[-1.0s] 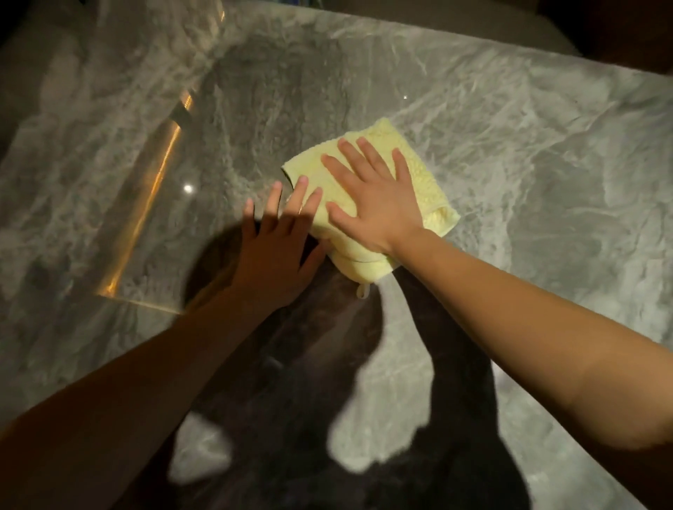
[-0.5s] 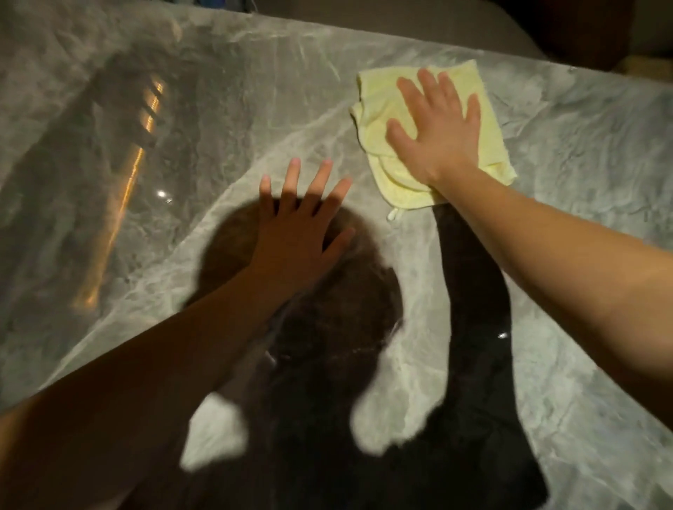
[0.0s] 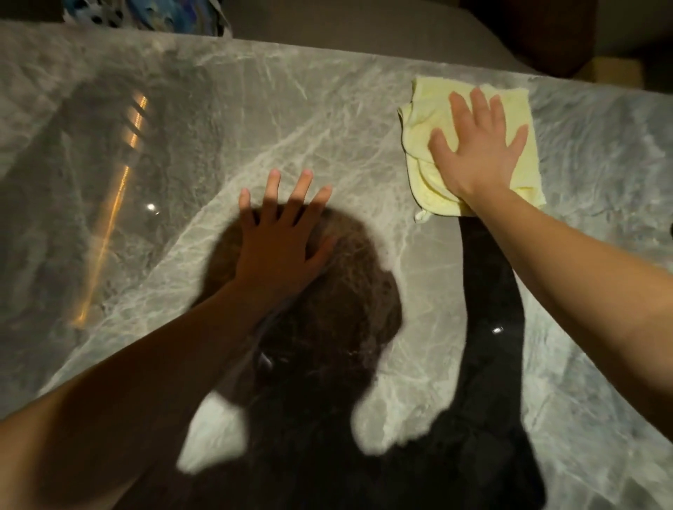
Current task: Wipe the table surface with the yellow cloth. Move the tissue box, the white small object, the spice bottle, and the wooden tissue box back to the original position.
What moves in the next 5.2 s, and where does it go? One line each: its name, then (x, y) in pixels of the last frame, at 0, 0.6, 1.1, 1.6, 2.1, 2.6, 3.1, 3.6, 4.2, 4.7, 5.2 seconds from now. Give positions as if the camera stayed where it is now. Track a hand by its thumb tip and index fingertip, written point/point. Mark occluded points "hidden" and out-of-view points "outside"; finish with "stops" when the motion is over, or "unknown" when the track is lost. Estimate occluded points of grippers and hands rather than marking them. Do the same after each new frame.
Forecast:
yellow cloth: (471, 148) (442, 341) (368, 394) (261, 357) stops
left hand: (332, 236)/(322, 188) (334, 306)/(333, 256) (277, 441)/(288, 345) (441, 497)/(441, 354) outside outside outside outside outside outside outside
right hand: (438, 131)/(456, 97) (404, 351)/(435, 305) (313, 456)/(343, 400) (471, 472)/(503, 391) outside outside outside outside outside outside outside

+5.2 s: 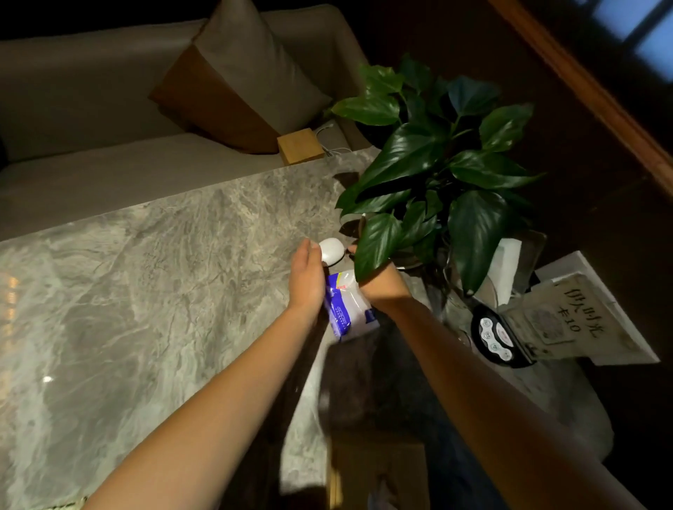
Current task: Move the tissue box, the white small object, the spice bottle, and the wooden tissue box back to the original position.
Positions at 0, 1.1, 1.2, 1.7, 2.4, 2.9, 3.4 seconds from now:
wooden tissue box: (379, 475) (379, 475) (379, 475) (373, 486) (389, 422) (388, 380) (389, 376)
left hand: (321, 245)/(319, 246) (462, 320)/(473, 326) (461, 320)/(460, 320) (344, 431)/(338, 416) (354, 417)/(374, 438) (360, 401)/(363, 392) (361, 393)/(362, 386)
right hand: (360, 267)/(362, 257) (473, 352)/(468, 328) (471, 350)/(474, 328) (420, 439)/(410, 450) (416, 381)/(398, 381) (414, 341)/(401, 352) (413, 336)/(402, 349)

